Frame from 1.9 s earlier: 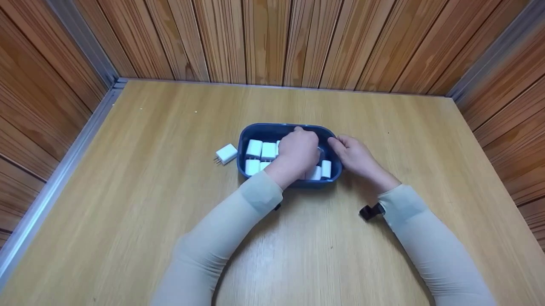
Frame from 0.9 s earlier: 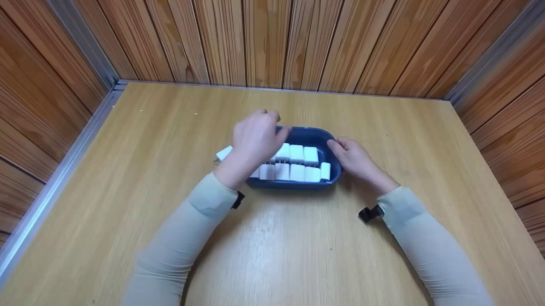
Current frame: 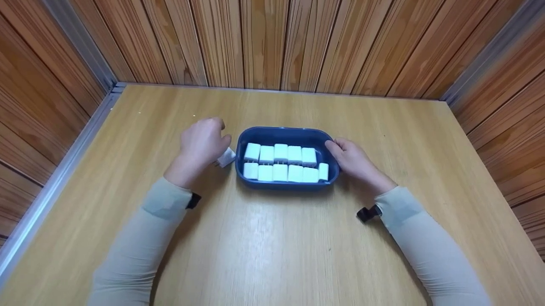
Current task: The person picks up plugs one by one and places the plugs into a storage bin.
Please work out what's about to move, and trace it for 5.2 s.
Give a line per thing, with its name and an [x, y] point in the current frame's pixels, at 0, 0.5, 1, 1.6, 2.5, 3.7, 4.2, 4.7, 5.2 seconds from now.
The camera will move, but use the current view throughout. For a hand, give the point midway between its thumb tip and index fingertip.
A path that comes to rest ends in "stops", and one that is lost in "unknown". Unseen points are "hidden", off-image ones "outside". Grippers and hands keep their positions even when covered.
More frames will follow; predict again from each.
white plug adapter: [227, 157] [227, 157] [228, 157] [232, 155] hidden [224, 128] [238, 119] [262, 120] [281, 125]
left hand: [231, 133] [229, 141] [234, 149] [235, 152] [237, 154] [231, 127] [246, 118] [270, 119] [289, 124]

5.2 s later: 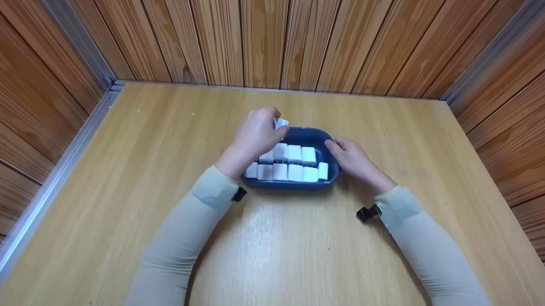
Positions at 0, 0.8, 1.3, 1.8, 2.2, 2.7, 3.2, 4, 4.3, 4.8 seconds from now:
white plug adapter: [281, 124] [302, 132] [311, 139] [318, 142] [320, 144] [321, 144] [321, 148] stops
left hand: [289, 124] [309, 131] [318, 136] [326, 139] stops

